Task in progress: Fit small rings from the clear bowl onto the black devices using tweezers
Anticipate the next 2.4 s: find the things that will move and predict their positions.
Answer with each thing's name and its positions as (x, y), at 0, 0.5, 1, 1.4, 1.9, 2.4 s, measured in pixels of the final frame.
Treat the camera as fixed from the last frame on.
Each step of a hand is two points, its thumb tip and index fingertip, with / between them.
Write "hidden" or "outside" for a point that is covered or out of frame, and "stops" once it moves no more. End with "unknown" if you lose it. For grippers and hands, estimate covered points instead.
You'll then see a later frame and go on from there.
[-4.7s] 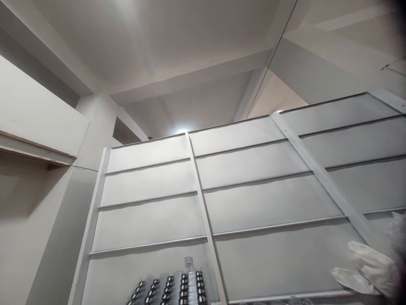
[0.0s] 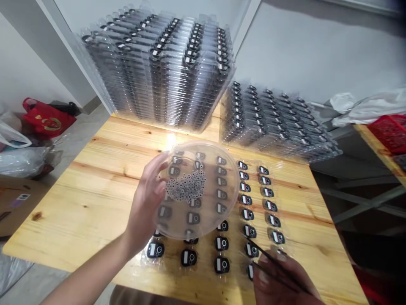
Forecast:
clear plastic bowl of small rings: (194, 191) (210, 216) (210, 214) (210, 214) (197, 215) (205, 219)
black tweezers: (279, 267) (252, 271) (239, 261) (241, 264) (268, 289) outside
left hand: (162, 176)/(166, 154) (175, 213)/(183, 177) (186, 216)/(191, 181) (187, 218)/(192, 182) (172, 200)/(179, 176) (184, 197)/(185, 175)
right hand: (308, 298)/(268, 256) (238, 258)/(237, 252) (221, 240)/(219, 229) (219, 238)/(216, 229) unknown

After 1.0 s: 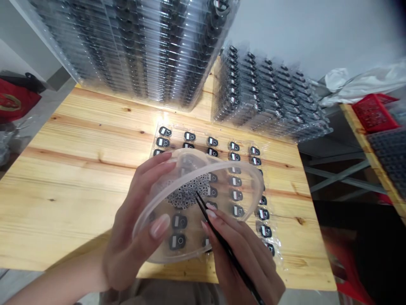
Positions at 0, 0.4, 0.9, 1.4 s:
clear plastic bowl of small rings: (197, 206) (196, 207) (183, 204) (192, 207)
black tweezers: (228, 250) (230, 251) (256, 273) (285, 297)
left hand: (165, 212)/(172, 166) (167, 213)/(174, 167) (150, 190)/(162, 160) (166, 186)/(169, 159)

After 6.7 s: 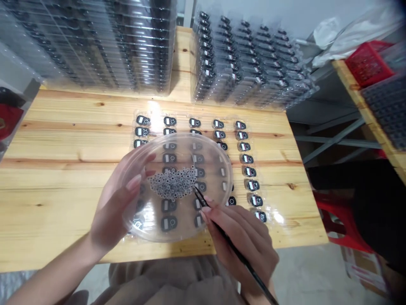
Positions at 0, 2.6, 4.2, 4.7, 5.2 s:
clear plastic bowl of small rings: (176, 186) (167, 186) hidden hidden (171, 188)
black tweezers: (233, 246) (270, 265) (290, 217) (291, 221) (237, 254)
left hand: (140, 171)/(148, 144) (130, 171)/(144, 144) unknown
right hand: (213, 219)/(204, 211) (258, 254)/(254, 255) (273, 207)/(271, 200) (274, 208)/(272, 203) (219, 234)/(211, 226)

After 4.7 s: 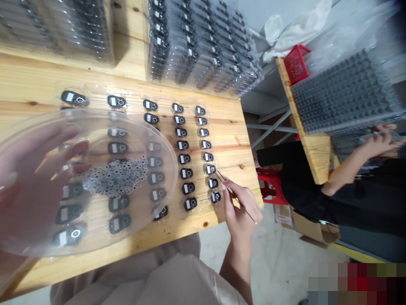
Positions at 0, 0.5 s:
black tweezers: (236, 197) (180, 244)
right hand: (225, 189)/(222, 185) (166, 227)/(155, 221)

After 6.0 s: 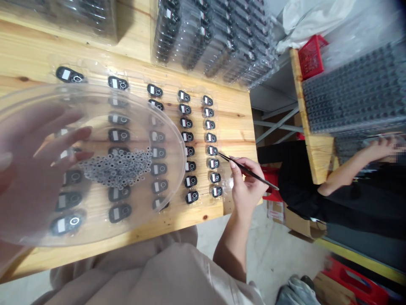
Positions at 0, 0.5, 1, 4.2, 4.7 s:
black tweezers: (247, 170) (247, 171) (228, 230) (242, 153) hidden
right hand: (232, 162)/(235, 161) (232, 163)/(234, 161) (202, 209)/(194, 215) (227, 148)/(226, 146) unknown

